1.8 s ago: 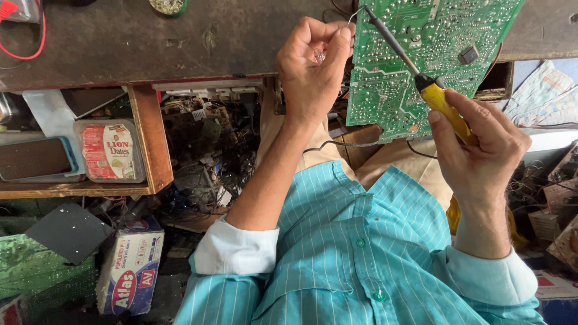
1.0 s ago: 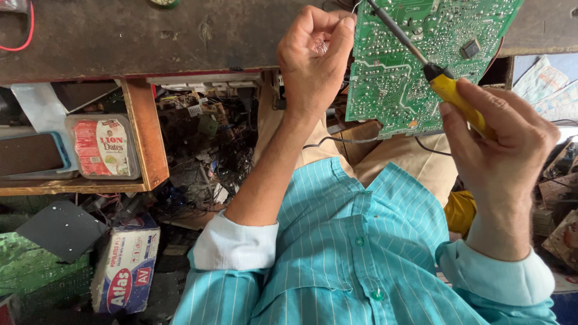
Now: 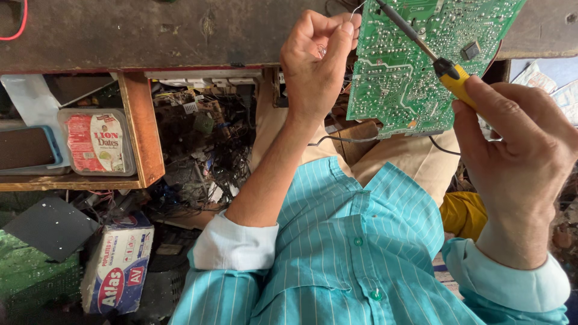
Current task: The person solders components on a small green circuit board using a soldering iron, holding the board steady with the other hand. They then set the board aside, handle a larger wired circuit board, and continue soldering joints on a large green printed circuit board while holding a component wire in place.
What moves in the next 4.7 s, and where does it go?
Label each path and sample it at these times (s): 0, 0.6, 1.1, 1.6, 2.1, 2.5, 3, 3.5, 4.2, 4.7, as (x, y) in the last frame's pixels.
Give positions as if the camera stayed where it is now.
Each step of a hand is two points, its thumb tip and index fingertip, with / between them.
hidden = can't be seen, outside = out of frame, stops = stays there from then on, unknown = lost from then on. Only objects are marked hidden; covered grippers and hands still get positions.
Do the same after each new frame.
yellow-handled soldering iron: (447, 71) (437, 95) (421, 97) (420, 96) (417, 95) (440, 93) (502, 112) (489, 109) (436, 103) (441, 92)
coil of silver solder wire: (333, 40) (333, 44) (333, 48) (334, 47) (332, 43) (333, 45) (336, 42) (326, 50) (323, 43) (331, 41)
left hand: (347, 24)/(343, 33) (346, 31)/(341, 40) (347, 34)/(342, 42) (350, 33)/(343, 41) (345, 29)/(342, 37) (348, 31)/(343, 38) (352, 31)/(345, 37) (341, 38)/(334, 45) (340, 26)/(334, 34) (348, 25)/(340, 34)
right hand: (463, 103)/(474, 84) (443, 121)/(462, 104) (427, 125)/(441, 108) (427, 123)/(441, 105) (424, 123)/(438, 107) (441, 120)/(461, 102) (488, 151)/(515, 138) (484, 141)/(507, 127) (442, 131)/(461, 114) (447, 122)/(464, 107)

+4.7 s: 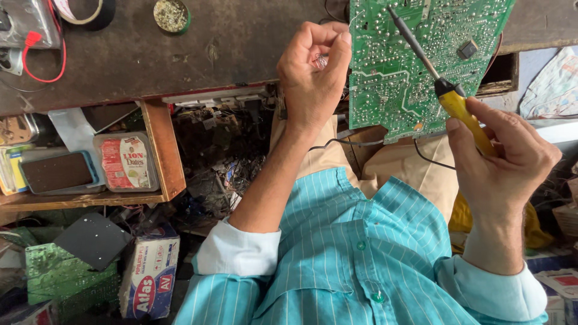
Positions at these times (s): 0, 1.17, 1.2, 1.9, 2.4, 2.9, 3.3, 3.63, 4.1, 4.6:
yellow-handled soldering iron: (446, 91) (431, 92) (431, 92) (432, 93) (514, 55) (467, 60) (458, 61) (458, 60) (476, 60) (463, 65)
right hand: (455, 120)/(472, 104) (443, 118)/(458, 97) (442, 118)/(458, 98) (443, 117)/(460, 99) (521, 104)/(543, 75) (487, 99)/(503, 73) (481, 100)/(496, 73) (481, 99)/(497, 73) (491, 101)/(510, 74) (485, 105)/(500, 81)

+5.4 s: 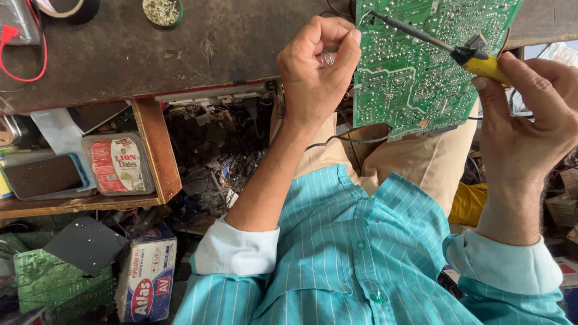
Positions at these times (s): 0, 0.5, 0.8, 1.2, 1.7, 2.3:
yellow-handled soldering iron: (464, 57) (498, 63) (464, 80) (451, 77) (449, 75) (446, 73)
right hand: (486, 98)/(501, 73) (502, 103)/(526, 80) (477, 110)/(492, 90) (464, 105)/(481, 88) (462, 102)/(478, 85) (459, 97)/(474, 80)

